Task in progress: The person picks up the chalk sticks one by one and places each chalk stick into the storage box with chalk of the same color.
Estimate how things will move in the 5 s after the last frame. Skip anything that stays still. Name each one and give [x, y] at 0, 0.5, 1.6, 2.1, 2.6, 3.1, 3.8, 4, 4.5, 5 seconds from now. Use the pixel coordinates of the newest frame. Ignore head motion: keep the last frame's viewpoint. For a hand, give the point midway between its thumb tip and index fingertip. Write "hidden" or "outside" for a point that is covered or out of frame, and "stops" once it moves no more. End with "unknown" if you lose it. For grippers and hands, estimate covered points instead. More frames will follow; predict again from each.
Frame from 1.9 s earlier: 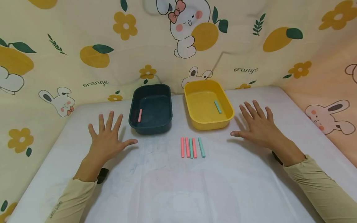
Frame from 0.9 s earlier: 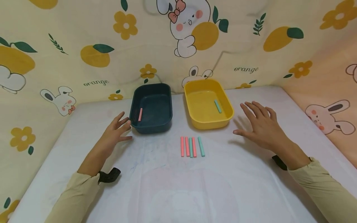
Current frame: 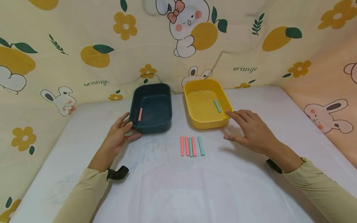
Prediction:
pink chalk stick: [194, 146] [194, 146] [194, 146] [194, 146] [194, 146] [192, 145] [184, 139] [182, 137] [176, 129] [167, 123]
right hand: [229, 126] [220, 132] [203, 144] [197, 145] [197, 147] [196, 146] [188, 140] [186, 137] [179, 129] [170, 124]

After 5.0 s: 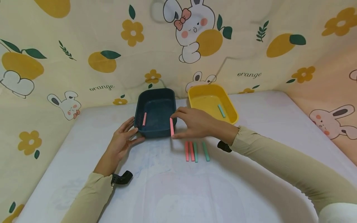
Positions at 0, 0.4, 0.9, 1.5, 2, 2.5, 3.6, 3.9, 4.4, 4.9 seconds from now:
pink chalk stick: [172, 128] [167, 123] [162, 121] [157, 120] [153, 114] [150, 116] [147, 119] stops
right hand: [175, 128] [171, 123] [165, 121] [161, 120] [157, 115] [153, 117] [149, 117] [152, 118] [167, 126] [184, 138]

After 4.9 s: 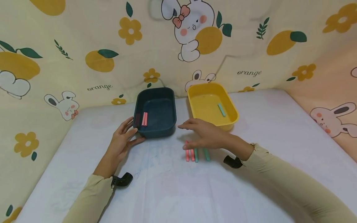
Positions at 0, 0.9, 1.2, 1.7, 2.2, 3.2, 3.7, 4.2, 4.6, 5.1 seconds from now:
pink chalk stick: [192, 154] [192, 154] [192, 151] [192, 151] [191, 148] [192, 142] [190, 142] [178, 137] [173, 133] [168, 128]
right hand: [183, 138] [194, 153] [195, 152] [195, 152] [194, 149] [196, 142] [193, 142] [182, 137] [176, 133] [171, 129]

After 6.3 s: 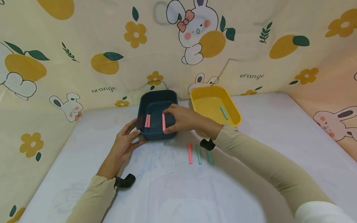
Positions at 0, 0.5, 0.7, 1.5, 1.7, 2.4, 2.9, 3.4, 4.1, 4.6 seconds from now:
pink chalk stick: [164, 122] [161, 119] [159, 119] [153, 120] stops
right hand: [167, 123] [164, 120] [163, 120] [156, 120] [155, 120] [153, 120] [154, 118] [158, 123] [177, 136] [187, 144]

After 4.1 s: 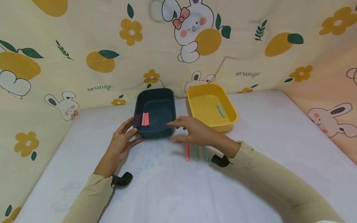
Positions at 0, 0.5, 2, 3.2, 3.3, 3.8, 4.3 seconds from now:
right hand: [173, 134] [183, 142] [190, 153] [190, 152] [190, 152] [190, 152] [188, 149]

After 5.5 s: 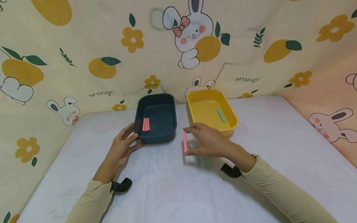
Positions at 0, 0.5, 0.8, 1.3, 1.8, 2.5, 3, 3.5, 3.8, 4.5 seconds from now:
pink chalk stick: [185, 142] [187, 135] [187, 135] [180, 137] [173, 136] [163, 136] [159, 134] [158, 128] [155, 124] [150, 122]
right hand: [188, 142] [190, 136] [189, 136] [182, 137] [176, 136] [166, 136] [162, 134] [161, 128] [158, 125] [153, 122]

